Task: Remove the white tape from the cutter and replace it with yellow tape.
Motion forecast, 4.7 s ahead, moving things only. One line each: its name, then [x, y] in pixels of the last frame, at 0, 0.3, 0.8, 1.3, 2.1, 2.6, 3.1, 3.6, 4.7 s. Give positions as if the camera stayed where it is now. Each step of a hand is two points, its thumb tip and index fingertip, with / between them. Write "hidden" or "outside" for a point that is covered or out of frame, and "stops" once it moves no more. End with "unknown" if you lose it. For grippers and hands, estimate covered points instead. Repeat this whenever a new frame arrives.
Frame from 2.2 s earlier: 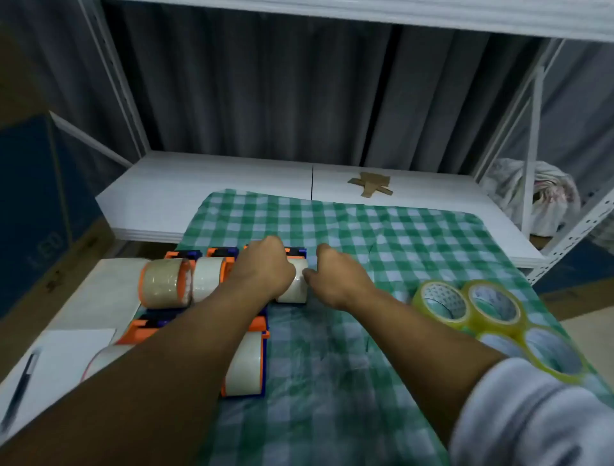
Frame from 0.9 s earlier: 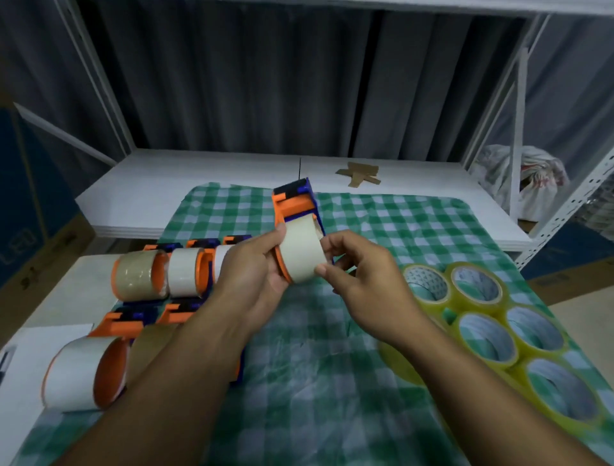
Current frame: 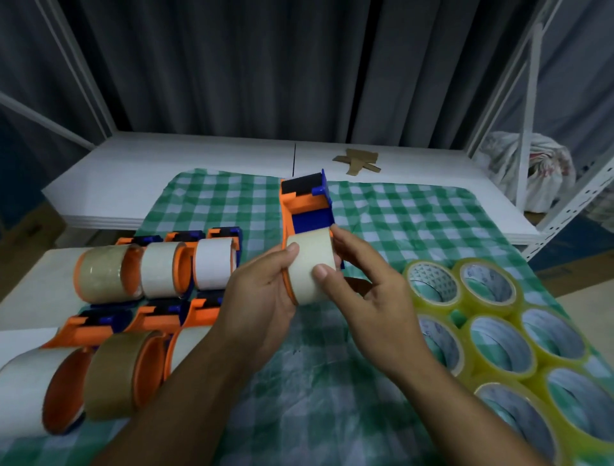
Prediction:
orange and blue tape cutter: [308, 233] [303, 241] [310, 231] [314, 239] [306, 239] [309, 244] [305, 245] [289, 245] [269, 235]
white tape roll: [312, 265] [308, 274] [328, 267] [331, 286] [391, 234] [392, 247] [392, 258] stops
yellow tape roll: [431, 287] [431, 287] [431, 287] [431, 287] [431, 287] [431, 287] [420, 299] [417, 264] [313, 300]
left hand: [297, 246]/[321, 239] [297, 249]/[320, 245] [306, 249]/[323, 239] [298, 232]/[319, 246] [299, 233]/[312, 246] [308, 239]/[316, 247] [315, 249]/[320, 249] [300, 250]/[308, 249] [307, 250]/[295, 243]
right hand: [320, 271]/[330, 228] [322, 273]/[325, 234] [322, 274]/[343, 230] [330, 260]/[339, 227] [373, 225]/[405, 213] [374, 247]/[403, 227] [397, 285]/[416, 277] [394, 240]/[419, 253] [333, 284]/[322, 265]

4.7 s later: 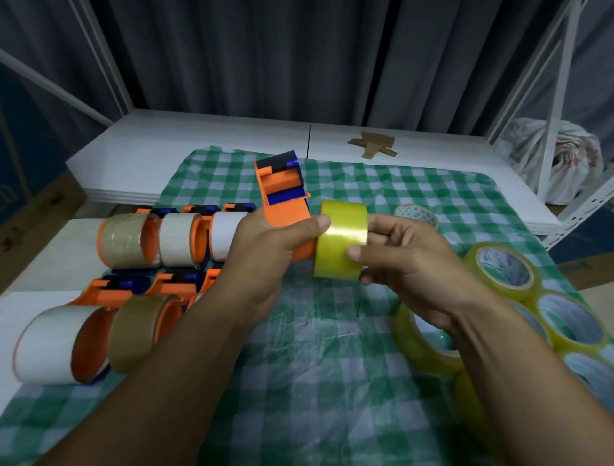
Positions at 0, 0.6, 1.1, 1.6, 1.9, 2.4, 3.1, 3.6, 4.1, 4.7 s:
orange and blue tape cutter: [286, 205] [299, 215] [279, 214] [283, 209] [320, 218] [316, 214] [312, 209] [306, 209] [298, 208] [306, 213]
yellow tape roll: [342, 239] [353, 257] [320, 248] [359, 273] [371, 283] [347, 271] [362, 235] [340, 237] [316, 246] [318, 251]
left hand: [324, 219]/[312, 216] [343, 237]/[329, 224] [310, 210]/[307, 212] [297, 211]/[300, 214] [339, 258]/[338, 235] [325, 258]/[332, 230] [302, 212]/[322, 220] [304, 211]/[316, 215] [289, 211]/[300, 215] [291, 203]/[312, 214]
right hand: [349, 254]/[338, 236] [368, 209]/[343, 228] [333, 285]/[329, 237] [399, 238]/[366, 233] [392, 248]/[355, 240] [395, 271]/[363, 223] [355, 225]/[372, 196] [346, 233]/[361, 195] [330, 246]/[348, 207] [331, 244]/[345, 211]

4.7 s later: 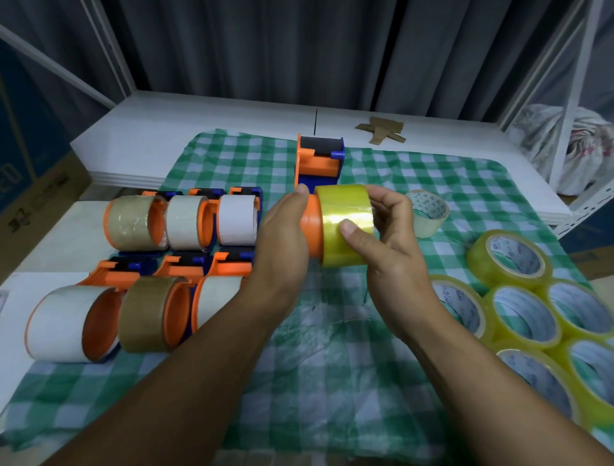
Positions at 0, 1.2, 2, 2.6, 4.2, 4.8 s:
orange and blue tape cutter: [318, 195] [324, 203] [330, 207] [332, 212] [352, 229] [357, 237]
yellow tape roll: [345, 225] [336, 237] [328, 244] [327, 248] [343, 264] [344, 269]
left hand: [302, 185]/[324, 196] [292, 181]/[337, 195] [305, 192]/[344, 209] [304, 175]/[340, 208] [345, 217]/[356, 240] unknown
right hand: [343, 227]/[358, 194] [325, 246]/[346, 190] [309, 249]/[337, 197] [339, 226]/[337, 221] [358, 225]/[368, 232] [357, 224]/[368, 235]

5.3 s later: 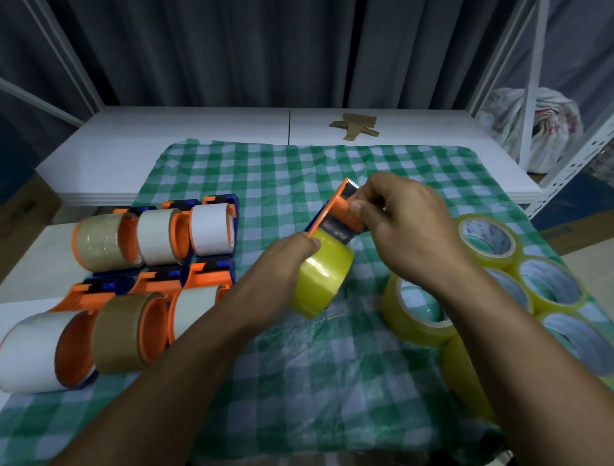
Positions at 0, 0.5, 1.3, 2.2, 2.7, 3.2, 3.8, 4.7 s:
yellow tape roll: [321, 274] [320, 280] [317, 280] [316, 282] [318, 282] [315, 281] [318, 280] [313, 284]
left hand: [325, 239]/[331, 246] [325, 233]/[332, 261] [330, 249]/[334, 267] [330, 261]/[333, 271] [329, 271]/[337, 268] [331, 271]/[334, 265] [326, 272]/[332, 268] [326, 240]/[333, 267]
right hand: [355, 200]/[360, 210] [362, 196]/[370, 208] [361, 186]/[368, 201] [381, 178]/[384, 194] [384, 188]/[392, 198] [379, 197]/[393, 207] stops

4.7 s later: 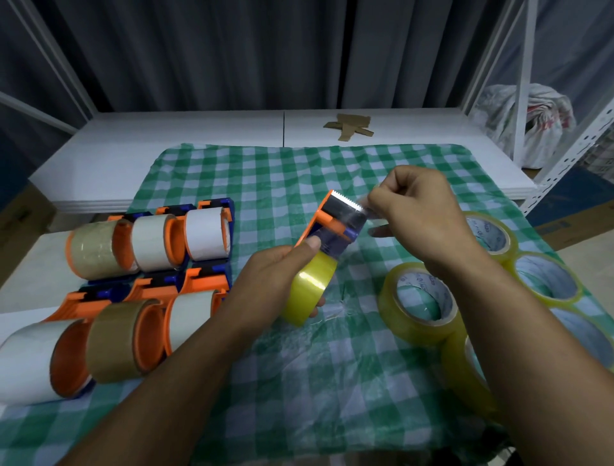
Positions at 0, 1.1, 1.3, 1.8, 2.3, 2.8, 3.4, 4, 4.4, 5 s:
orange and blue tape cutter: [320, 253] [319, 271] [320, 274] [322, 278] [319, 281] [315, 281] [313, 282] [309, 279] stops
yellow tape roll: [308, 286] [313, 306] [315, 309] [317, 315] [314, 318] [307, 320] [303, 324] [299, 318] stops
left hand: [320, 242]/[328, 269] [319, 250]/[323, 236] [318, 255]/[325, 241] [331, 261]/[328, 250] [335, 257]/[326, 247] [327, 251]/[322, 251] [323, 253]/[321, 253] [322, 253]/[318, 249] stops
right hand: [371, 199]/[383, 207] [341, 207]/[353, 217] [335, 205]/[346, 219] [327, 208]/[339, 220] [318, 214]/[335, 226] [314, 215]/[333, 222] [312, 221]/[333, 223] [318, 214]/[338, 220] [318, 212]/[339, 220] [313, 211]/[333, 221]

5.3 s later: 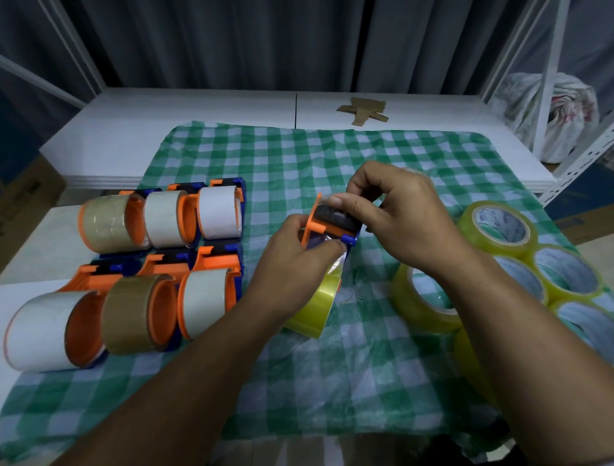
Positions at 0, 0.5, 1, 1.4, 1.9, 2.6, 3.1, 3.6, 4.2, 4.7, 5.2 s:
orange and blue tape cutter: [323, 261] [328, 258] [334, 261] [334, 265] [340, 265] [345, 271] [338, 268] [334, 267] [328, 263] [330, 263] [320, 256]
yellow tape roll: [314, 300] [319, 295] [325, 295] [322, 301] [332, 301] [333, 303] [328, 295] [321, 292] [319, 289] [324, 288] [320, 281]
left hand: [341, 238]/[334, 228] [347, 223]/[353, 215] [326, 211]/[349, 217] [328, 210]/[356, 216] [326, 206]/[351, 211] [331, 218]/[364, 221] [334, 205]/[346, 216] [334, 210]/[344, 223] [321, 209]/[344, 225] [324, 200]/[357, 218] [300, 176]/[334, 205]
right hand: [332, 193]/[352, 202] [340, 187]/[355, 202] [347, 194]/[357, 209] [349, 185]/[353, 216] [345, 190]/[359, 208] [361, 172]/[373, 193] [357, 181]/[364, 195] [347, 194]/[354, 208] [333, 200]/[345, 215] [336, 200]/[346, 215] [377, 172]/[383, 186]

